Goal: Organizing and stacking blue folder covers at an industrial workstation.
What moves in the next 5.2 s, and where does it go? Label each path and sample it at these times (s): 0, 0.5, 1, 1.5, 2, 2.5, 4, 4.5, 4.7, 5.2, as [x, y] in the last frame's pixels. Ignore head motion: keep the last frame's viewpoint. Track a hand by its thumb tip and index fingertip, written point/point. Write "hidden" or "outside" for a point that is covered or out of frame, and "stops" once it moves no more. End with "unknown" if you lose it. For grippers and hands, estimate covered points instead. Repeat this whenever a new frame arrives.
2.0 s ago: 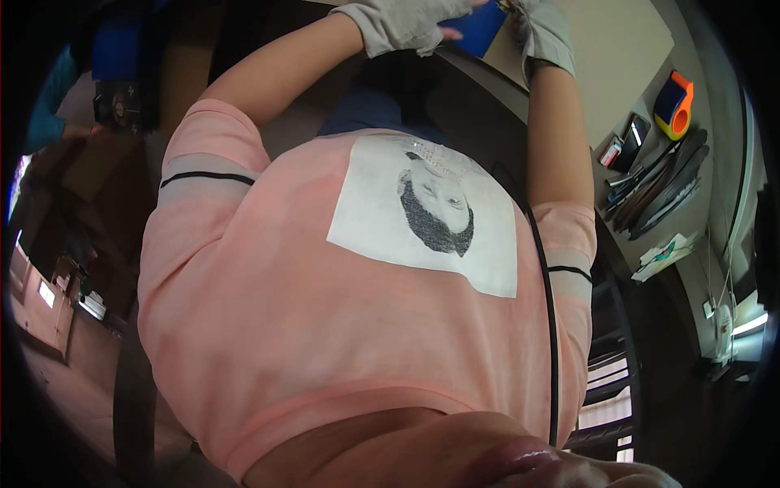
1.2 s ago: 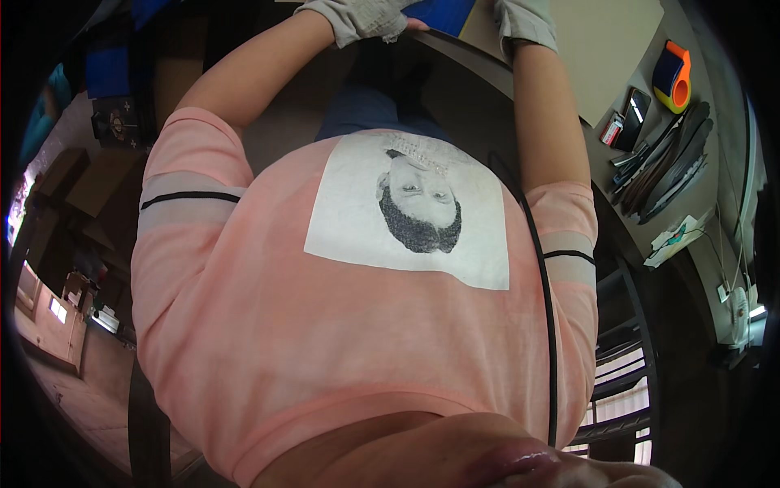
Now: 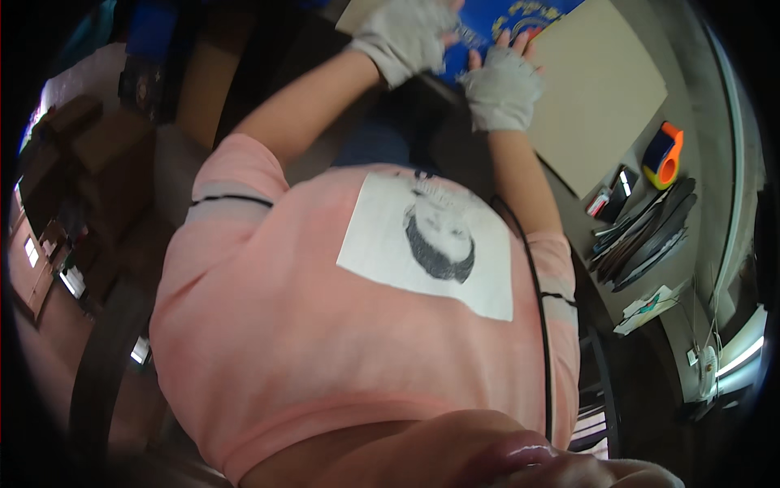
blue folder cover with gold emblem: [536, 30] [533, 36] [534, 45] [535, 39] [524, 28] [500, 13] [496, 39] [491, 33] [506, 28] [507, 20]
left hand: [447, 35]/[456, 9] outside outside [460, 24]/outside outside outside [474, 12]/outside [467, 4]/outside outside [504, 20]/[518, 1]
right hand: [479, 51]/[510, 35] [471, 66]/[503, 43] [471, 70]/[502, 52] [471, 58]/[503, 37] [461, 49]/[496, 25] [586, 137]/[585, 153] [507, 53]/[540, 28] [492, 48]/[528, 22] stops

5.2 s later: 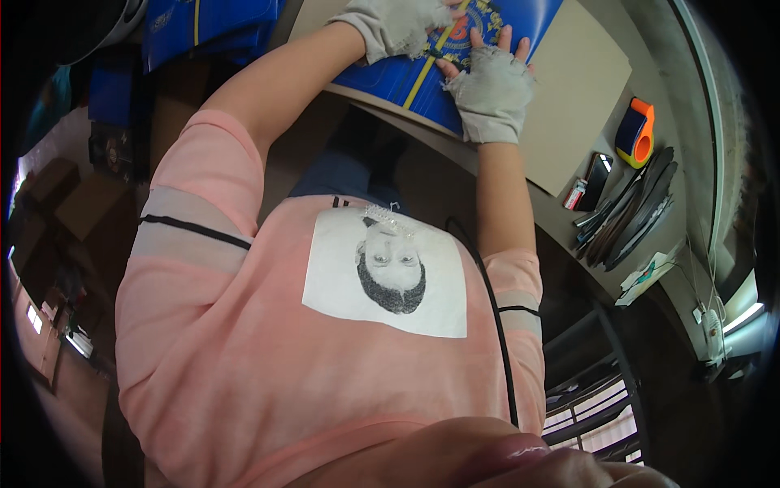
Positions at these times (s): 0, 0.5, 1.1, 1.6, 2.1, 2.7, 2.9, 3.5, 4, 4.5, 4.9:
blue folder cover with gold emblem: [453, 29] [463, 28] [473, 24] [469, 77] [466, 47] [458, 24] [475, 25] [430, 104] hidden outside outside
left hand: [449, 31]/[462, 6] [435, 30]/[453, 15] [444, 31]/[457, 13] [436, 30]/[455, 10] [446, 30]/[454, 14] [426, 38]/[450, 23] [444, 35]/[465, 15] [397, 147]/[438, 113] unknown
right hand: [449, 62]/[479, 29] [486, 41]/[518, 16] outside [419, 139]/[441, 89] [475, 81]/[504, 47] outside [507, 31]/[545, 10] [555, 121]/[583, 127] [545, 107]/[569, 111] [540, 111]/[566, 112] [541, 112]/[566, 113]

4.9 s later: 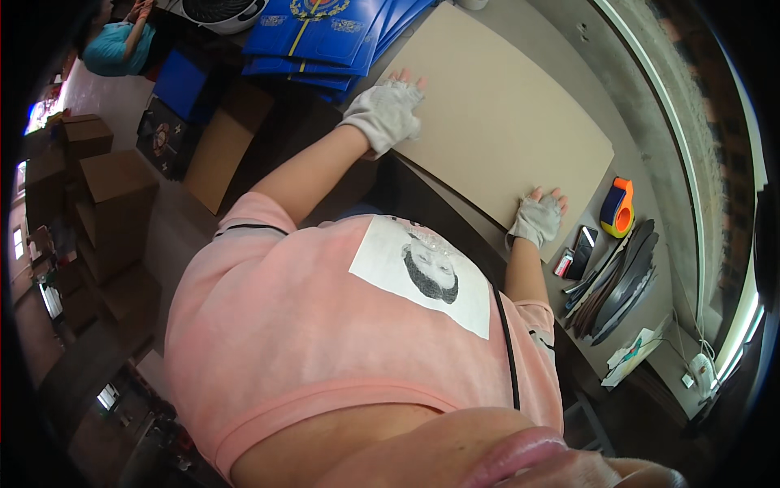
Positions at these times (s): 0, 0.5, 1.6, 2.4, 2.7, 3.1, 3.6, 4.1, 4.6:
blue folder cover with gold emblem: [494, 116] [498, 124] [500, 131] [493, 123] [495, 124] [499, 122] [513, 127] [508, 141] [508, 130]
left hand: [410, 114]/[417, 79] [423, 92]/[403, 69] [431, 50]/[437, 42] [410, 81]/[408, 47] [416, 83]/[415, 48] [424, 93]/[432, 58] [505, 118]/[516, 93] [505, 127]/[520, 108] [496, 97]/[505, 78]
right hand: [538, 190]/[559, 192] [537, 188]/[558, 190] [534, 185]/[557, 188] [533, 188]/[558, 189] [534, 187]/[558, 189] [533, 187]/[558, 188] [534, 189]/[558, 189] [510, 131]/[503, 146] [501, 138]/[504, 149]

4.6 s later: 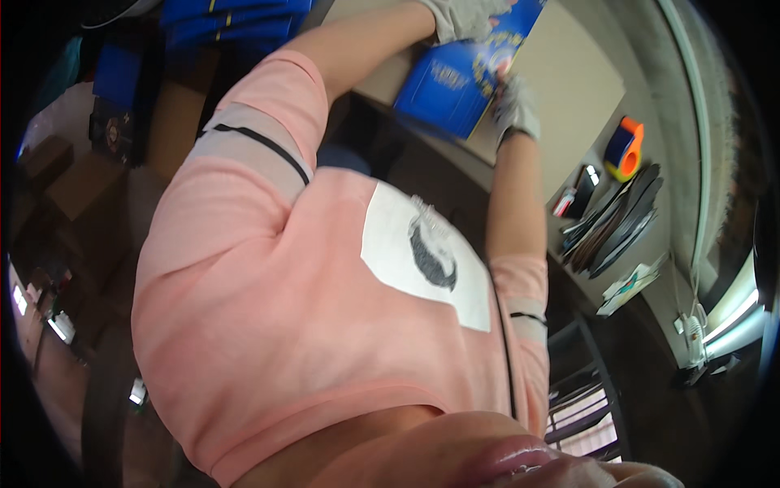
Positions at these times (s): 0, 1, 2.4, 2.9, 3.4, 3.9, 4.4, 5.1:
blue folder cover with gold emblem: [506, 61] [516, 74] [482, 79] [511, 77] [507, 68] [483, 80] [466, 100] [466, 109]
left hand: [493, 24]/[504, 2] [506, 22]/[511, 8] [392, 78]/[388, 42] [431, 130]/[459, 92] [511, 33]/[520, 11] [459, 58]/[469, 28] [421, 99]/[442, 63] [429, 110]/[451, 65]
right hand: [495, 66]/[499, 79] [506, 79]/[510, 87] [395, 111]/[395, 82] [480, 85]/[480, 95] [476, 80]/[482, 94] [470, 78]/[471, 89] [468, 83]/[467, 89] [468, 86]/[467, 92]

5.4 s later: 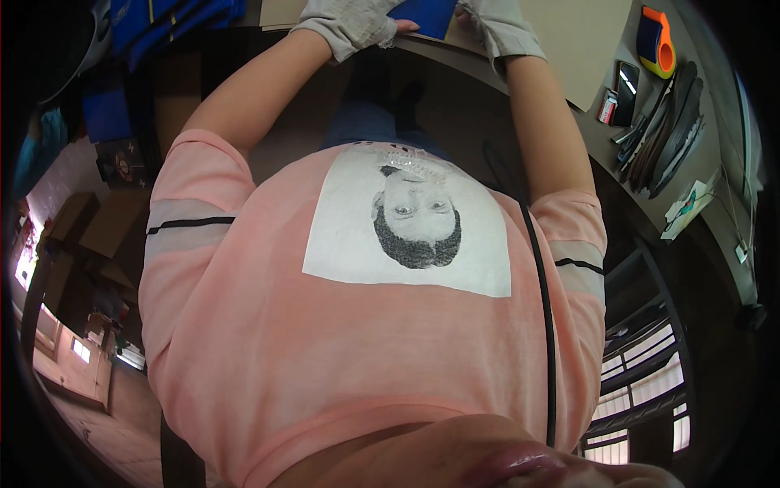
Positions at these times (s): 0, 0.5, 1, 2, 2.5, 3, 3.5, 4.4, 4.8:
blue folder cover with gold emblem: [457, 12] [461, 15] [460, 21] [462, 16] outside outside outside outside outside
left hand: [412, 23]/outside [418, 19]/outside [414, 37]/outside [415, 30]/outside [422, 29]/outside outside unknown
right hand: outside [479, 35]/[513, 8] [468, 54]/[507, 14] [470, 51]/[505, 14] outside outside [428, 3]/outside outside [430, 5]/outside

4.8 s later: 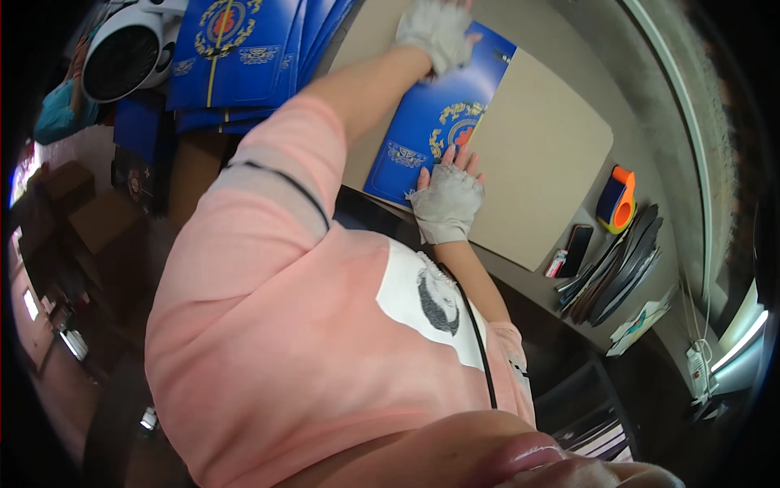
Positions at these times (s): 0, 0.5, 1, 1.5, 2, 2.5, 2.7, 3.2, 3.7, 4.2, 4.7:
blue folder cover with gold emblem: [469, 137] [473, 134] [473, 150] [463, 163] [465, 167] [435, 163] [460, 162] [465, 167] [428, 176] stops
left hand: [471, 35]/[465, 1] [436, 107]/[435, 59] [376, 150]/[375, 120] [410, 93]/[417, 74] [406, 116]/[413, 81] [397, 146]/[401, 120] [401, 149]/[411, 121] [395, 154]/[431, 123] [399, 156]/[426, 126] [405, 149]/[433, 118] [411, 151]/[432, 123]
right hand: [426, 172]/[455, 148] [426, 165]/[455, 142] [548, 223]/[554, 229] [548, 233]/[550, 236] [543, 223]/[546, 231] [455, 177]/[475, 156] [544, 171]/[544, 152] [561, 184]/[579, 179] [447, 144]/[476, 118] stops

